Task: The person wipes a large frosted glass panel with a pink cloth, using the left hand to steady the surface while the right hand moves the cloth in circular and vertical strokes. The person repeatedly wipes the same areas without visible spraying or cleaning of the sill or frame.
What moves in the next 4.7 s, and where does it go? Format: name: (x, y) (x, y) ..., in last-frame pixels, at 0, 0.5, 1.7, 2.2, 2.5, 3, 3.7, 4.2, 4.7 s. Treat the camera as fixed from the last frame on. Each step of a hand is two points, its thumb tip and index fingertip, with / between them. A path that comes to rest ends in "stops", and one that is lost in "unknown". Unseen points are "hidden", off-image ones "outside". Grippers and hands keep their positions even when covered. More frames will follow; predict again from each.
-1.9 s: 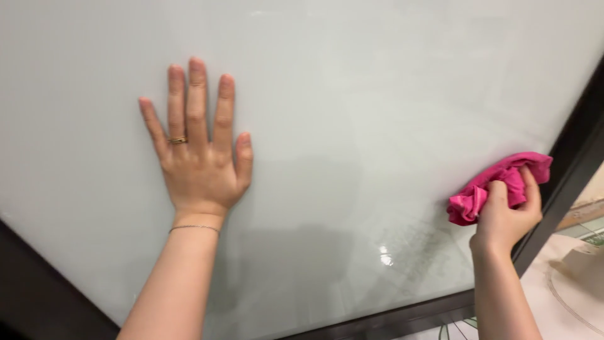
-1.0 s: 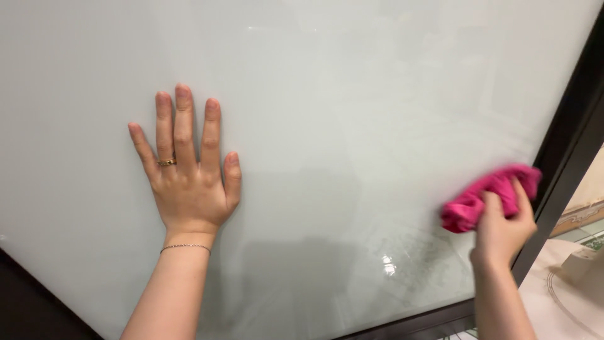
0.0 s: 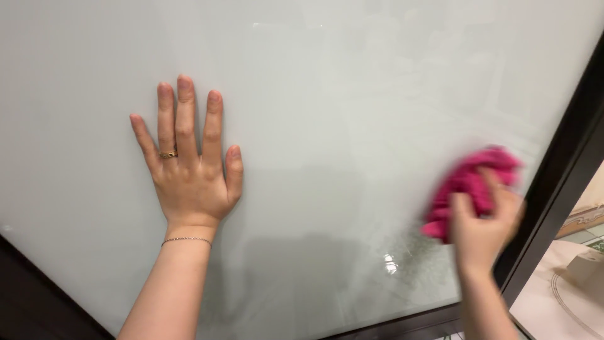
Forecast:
pink cloth: (470, 191) (416, 212) (312, 265) (466, 226) (458, 233) (345, 272) (389, 244) (386, 246) (445, 237)
right hand: (463, 197)/(481, 170) (403, 228)/(417, 206) (311, 275)/(308, 249) (483, 217)/(493, 213) (467, 227)/(484, 224) (347, 268)/(342, 247) (386, 246)/(398, 228) (392, 243)/(392, 223) (450, 234)/(465, 228)

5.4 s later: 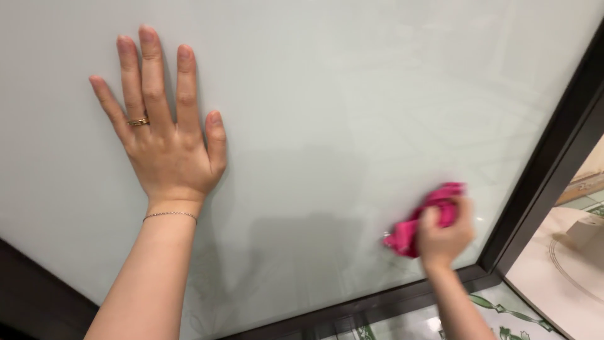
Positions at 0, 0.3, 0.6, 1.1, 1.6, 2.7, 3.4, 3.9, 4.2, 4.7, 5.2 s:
pink cloth: (427, 217) (477, 226) (409, 218) (295, 268) (337, 208) (270, 262) (394, 181) (281, 255) (361, 202) (412, 179) (279, 266)
left hand: (211, 102)/(189, 46) (213, 102)/(187, 44) (208, 102)/(185, 45) (207, 104)/(182, 42) (199, 103)/(171, 43) (196, 103)/(174, 47) (190, 98)/(166, 39) (200, 97)/(175, 37) (202, 96)/(176, 33) (204, 95)/(177, 35) (199, 92)/(168, 30)
right hand: (437, 211)/(447, 197) (493, 221)/(500, 219) (414, 212)/(429, 197) (297, 276)/(301, 240) (323, 230)/(343, 187) (277, 279)/(264, 238) (378, 184)/(412, 142) (284, 272)/(281, 225) (359, 213)/(362, 174) (398, 181)/(414, 162) (286, 284)/(273, 245)

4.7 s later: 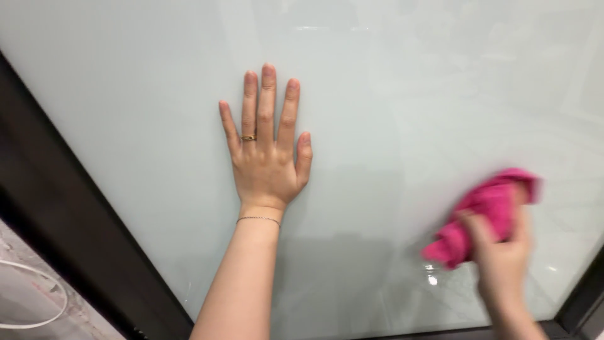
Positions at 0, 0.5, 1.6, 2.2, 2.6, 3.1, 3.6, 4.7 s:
pink cloth: (483, 214) (341, 283) (377, 184) (413, 215) (456, 207) (376, 248) (531, 207) (495, 207)
left hand: (306, 127)/(296, 81) (304, 125)/(291, 78) (297, 127)/(286, 81) (293, 125)/(283, 80) (290, 125)/(282, 77) (299, 125)/(290, 80) stops
right hand: (468, 215)/(485, 197) (346, 301)/(335, 261) (370, 197)/(390, 147) (407, 228)/(419, 193) (443, 210)/(463, 181) (379, 262)/(374, 216) (522, 203)/(564, 180) (479, 207)/(522, 175)

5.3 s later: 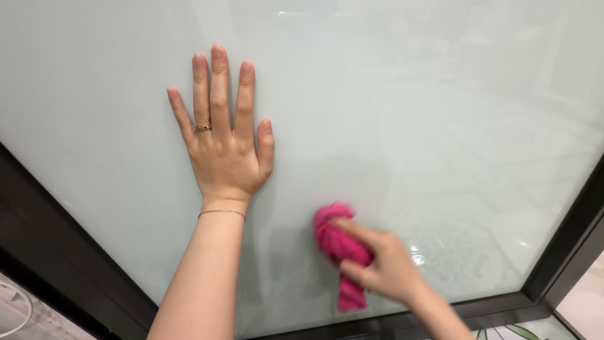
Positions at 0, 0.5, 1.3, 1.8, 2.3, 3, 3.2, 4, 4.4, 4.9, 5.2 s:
pink cloth: (342, 250) (513, 188) (377, 228) (543, 200) (340, 242) (513, 186) (521, 196) (351, 254) (540, 194) (350, 242) (336, 263)
right hand: (349, 266)/(333, 223) (513, 182)/(547, 166) (381, 239)/(367, 199) (544, 195)/(576, 185) (340, 257)/(333, 219) (507, 185)/(540, 157) (516, 192)/(552, 177) (359, 267)/(338, 236) (543, 193)/(561, 174) (349, 258)/(348, 229) (341, 277)/(327, 246)

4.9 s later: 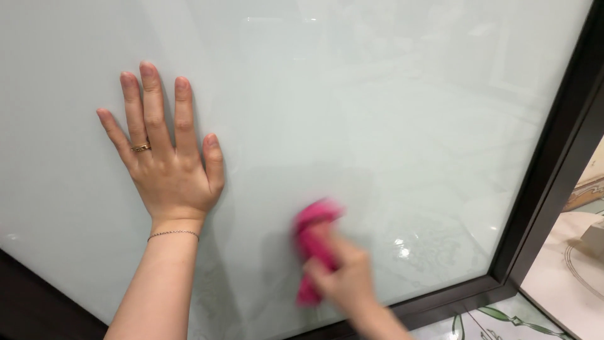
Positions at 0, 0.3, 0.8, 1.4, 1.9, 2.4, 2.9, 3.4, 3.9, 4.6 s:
pink cloth: (315, 247) (302, 271) (486, 203) (289, 274) (436, 191) (436, 201) (299, 273) (488, 203) (370, 211) (496, 191)
right hand: (315, 264)/(312, 234) (308, 284)/(292, 254) (490, 198)/(495, 187) (294, 291)/(286, 256) (435, 193)/(450, 169) (434, 201)/(463, 184) (309, 285)/(288, 256) (492, 201)/(496, 189) (364, 222)/(370, 197) (495, 189)/(515, 168)

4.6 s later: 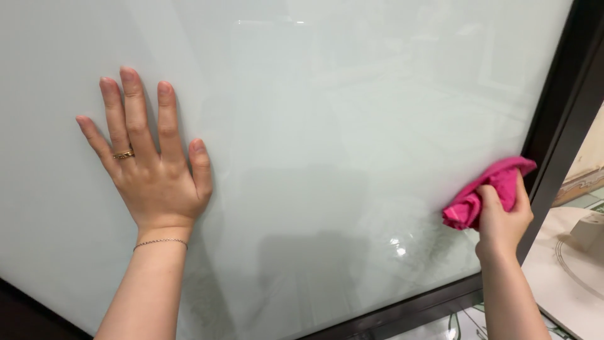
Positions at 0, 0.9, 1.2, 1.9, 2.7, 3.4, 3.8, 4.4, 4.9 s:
pink cloth: (487, 192) (363, 211) (486, 196) (279, 292) (350, 213) (349, 199) (229, 301) (468, 203) (293, 272)
right hand: (486, 190)/(505, 169) (362, 222)/(365, 180) (488, 193)/(502, 175) (287, 317)/(271, 289) (345, 225)/(352, 197) (343, 204)/(366, 162) (240, 321)/(217, 295) (469, 201)/(495, 186) (296, 296)/(282, 263)

